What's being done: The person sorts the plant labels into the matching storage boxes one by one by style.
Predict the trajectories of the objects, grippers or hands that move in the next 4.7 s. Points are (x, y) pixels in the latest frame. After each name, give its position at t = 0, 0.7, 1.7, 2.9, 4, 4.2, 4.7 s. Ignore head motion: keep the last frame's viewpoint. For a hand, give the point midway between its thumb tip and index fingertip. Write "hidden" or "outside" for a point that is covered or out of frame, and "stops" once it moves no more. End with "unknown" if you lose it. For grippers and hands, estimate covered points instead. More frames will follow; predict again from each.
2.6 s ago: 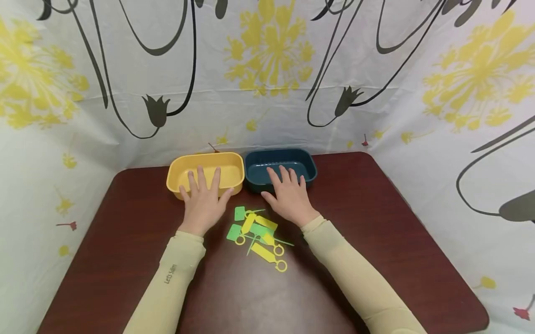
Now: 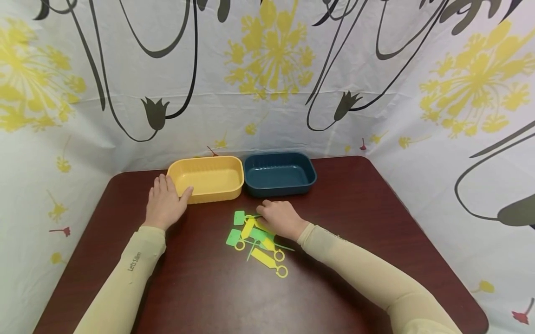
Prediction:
green plant label with stake: (241, 217) (241, 215) (239, 208) (250, 182) (260, 172) stops
right hand: (265, 219) (264, 218) (263, 212) (271, 188) (279, 178) stops

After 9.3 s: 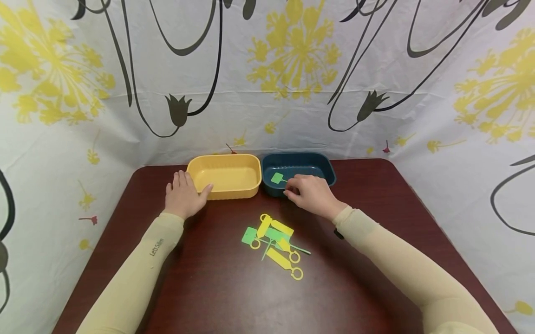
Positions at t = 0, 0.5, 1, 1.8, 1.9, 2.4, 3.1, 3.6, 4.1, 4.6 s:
right hand: (290, 194) (291, 208) (296, 220) (300, 240) (300, 242) (303, 249) (307, 251) (308, 249) (309, 241) (310, 232)

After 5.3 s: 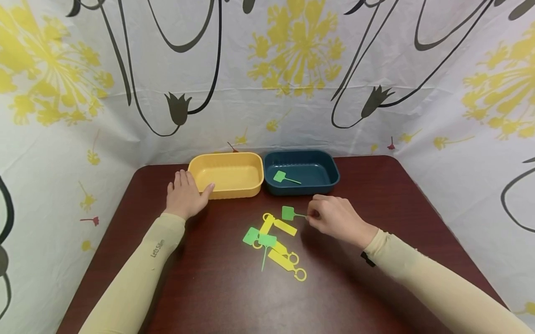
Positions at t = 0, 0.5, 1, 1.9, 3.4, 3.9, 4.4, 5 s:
green plant label with stake: (290, 213) (288, 204) (286, 194) (290, 177) (287, 172) (286, 175) stops
right hand: (314, 219) (311, 209) (310, 199) (312, 183) (305, 177) (304, 178) (302, 181) (302, 182)

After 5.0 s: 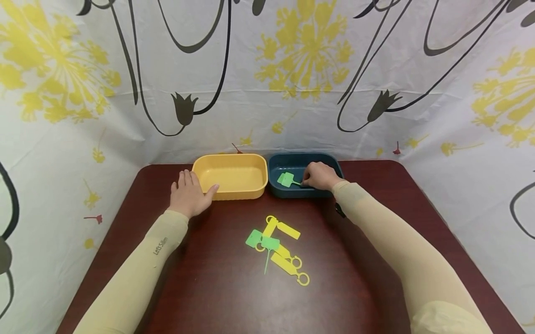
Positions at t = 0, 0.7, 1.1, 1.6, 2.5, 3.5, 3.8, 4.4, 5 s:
right hand: (306, 185) (306, 184) (307, 183) (308, 180) (307, 176) (306, 180) (304, 185) (298, 195) (289, 206)

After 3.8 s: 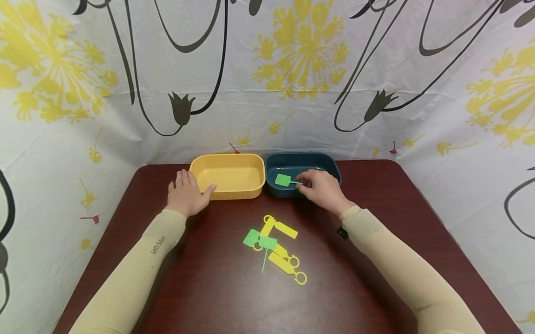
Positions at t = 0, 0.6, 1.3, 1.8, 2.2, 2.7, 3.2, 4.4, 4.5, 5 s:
green plant label with stake: (267, 244) (267, 244) (267, 244) (267, 244) (267, 244) (267, 244) (268, 248) (264, 256) stops
right hand: (301, 184) (295, 194) (286, 206) (279, 220) (273, 233) (270, 244) (267, 252) stops

